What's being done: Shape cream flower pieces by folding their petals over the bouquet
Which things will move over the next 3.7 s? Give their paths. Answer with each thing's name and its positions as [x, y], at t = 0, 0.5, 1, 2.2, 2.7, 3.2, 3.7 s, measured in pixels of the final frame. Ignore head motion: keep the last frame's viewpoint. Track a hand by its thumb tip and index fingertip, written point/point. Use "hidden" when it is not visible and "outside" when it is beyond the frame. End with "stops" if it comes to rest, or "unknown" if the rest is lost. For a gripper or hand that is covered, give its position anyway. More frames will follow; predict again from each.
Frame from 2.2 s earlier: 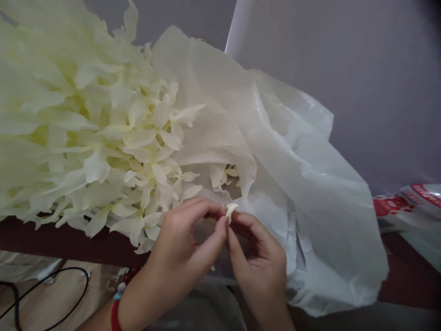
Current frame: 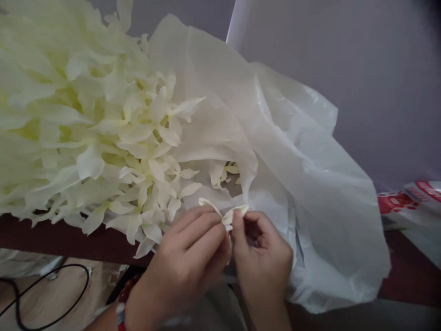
cream three-petal flower piece: [228, 218] [237, 232] [227, 237] [238, 219] [240, 219] [231, 212] [228, 212]
left hand: [224, 230]/[235, 245] [230, 241]/[247, 233] [215, 217]/[223, 201] [229, 223]/[235, 231] [226, 230]/[236, 234] [222, 224]/[233, 225] [220, 219]/[226, 223]
right hand: [231, 213]/[228, 225] [233, 214]/[224, 215] [232, 226]/[228, 212] [230, 228]/[234, 223] [240, 228]/[231, 229] [233, 218]/[231, 210] [230, 218]/[226, 221]

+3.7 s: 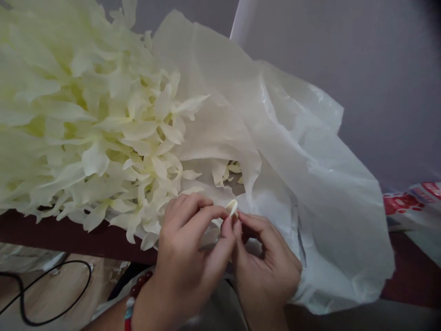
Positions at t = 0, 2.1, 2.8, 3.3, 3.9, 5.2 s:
cream three-petal flower piece: [232, 211] [233, 214] [228, 229] [230, 230] [235, 213] [234, 214]
right hand: [233, 217]/[230, 220] [239, 210]/[234, 202] [227, 226]/[224, 215] [230, 229]/[226, 227] [239, 217]/[228, 216] [238, 220]/[228, 221]

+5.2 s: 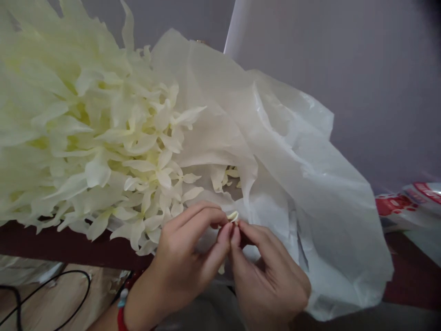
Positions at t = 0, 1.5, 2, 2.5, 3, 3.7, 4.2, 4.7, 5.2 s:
cream three-petal flower piece: [232, 220] [217, 217] [238, 244] [235, 244] [239, 244] [250, 243] [226, 225] [233, 227] [235, 232]
left hand: [226, 223]/[231, 230] [217, 215]/[218, 215] [238, 231]/[236, 237] [235, 234]/[240, 238] [231, 234]/[238, 243] [234, 244]/[247, 253] [220, 224]/[227, 215] [232, 235]/[238, 240] [234, 235]/[241, 238]
right hand: [237, 226]/[227, 227] [211, 259]/[224, 224] [236, 225]/[228, 240] [237, 229]/[230, 229] [231, 231]/[233, 227] [239, 220]/[237, 225] [253, 254]/[243, 219] [239, 232]/[244, 213] [239, 234]/[236, 216]

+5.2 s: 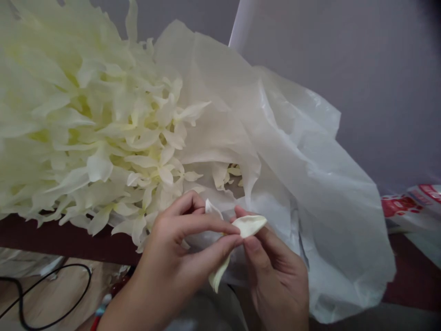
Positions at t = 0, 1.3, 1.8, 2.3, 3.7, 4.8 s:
cream three-petal flower piece: [238, 230] [241, 231] [240, 233] [243, 232] [252, 238] [247, 258]
left hand: [237, 233]/[245, 236] [231, 228]/[242, 237] [232, 233]/[247, 238] [241, 237]/[254, 243] [245, 239]/[250, 250] [250, 246]/[256, 250]
right hand: [242, 232]/[240, 213] [236, 237]/[236, 218] [235, 235]/[231, 225] [232, 238]/[229, 226] [241, 241]/[236, 229] [249, 243]/[241, 218]

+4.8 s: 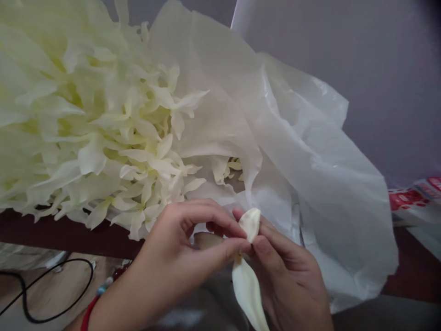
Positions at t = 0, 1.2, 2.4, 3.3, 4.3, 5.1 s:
cream three-petal flower piece: [246, 253] [252, 234] [252, 220] [251, 223] [237, 220] [245, 220]
left hand: [249, 240]/[255, 245] [242, 240]/[255, 251] [247, 234]/[253, 241] [240, 247]/[257, 258] unknown
right hand: [248, 237]/[240, 212] [242, 228]/[240, 223] [250, 217]/[247, 221] [236, 218]/[240, 211] [240, 203]/[239, 206] [258, 199]/[238, 195]

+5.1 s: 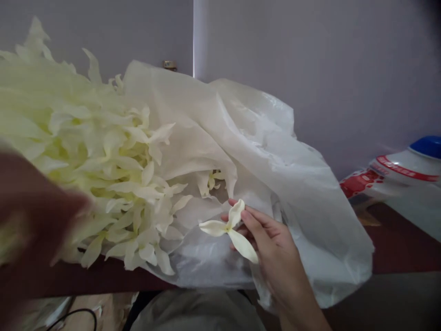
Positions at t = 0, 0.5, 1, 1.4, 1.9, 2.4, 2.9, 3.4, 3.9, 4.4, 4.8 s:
cream three-petal flower piece: [229, 229] [217, 232] [210, 242] [209, 243] [216, 238] [216, 236] [212, 221] [217, 223] [218, 227] [211, 226] [217, 225]
right hand: [235, 208]/[222, 206] [233, 221]/[217, 210] [219, 231]/[206, 217] [212, 231]/[204, 221] [219, 230]/[210, 224] [217, 227]/[208, 224] [217, 228]/[207, 224] [221, 223]/[214, 226] [219, 217]/[211, 217] [219, 248]/[219, 222] [221, 228]/[220, 215]

